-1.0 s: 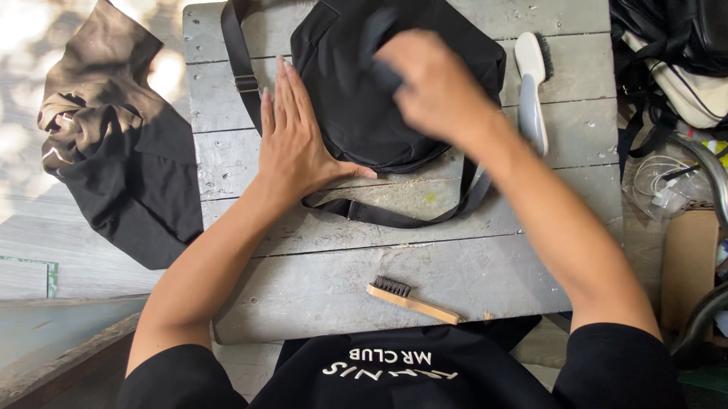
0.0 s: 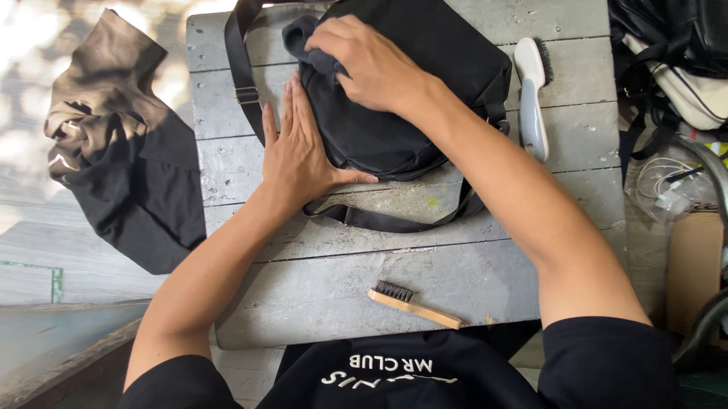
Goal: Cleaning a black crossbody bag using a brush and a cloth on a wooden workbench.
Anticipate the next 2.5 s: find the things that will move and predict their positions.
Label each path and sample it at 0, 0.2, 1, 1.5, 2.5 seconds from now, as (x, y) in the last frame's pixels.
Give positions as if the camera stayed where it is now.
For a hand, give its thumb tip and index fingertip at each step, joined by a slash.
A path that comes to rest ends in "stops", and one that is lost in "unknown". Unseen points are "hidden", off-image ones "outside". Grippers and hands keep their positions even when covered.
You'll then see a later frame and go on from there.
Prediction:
dark blue-gray cleaning cloth: (312, 43) (339, 11) (345, 130) (340, 142) (382, 132)
right hand: (344, 72)/(311, 50) (371, 18)/(349, 8) (366, 124)/(325, 113) (370, 155)/(341, 158) (409, 150)/(375, 139)

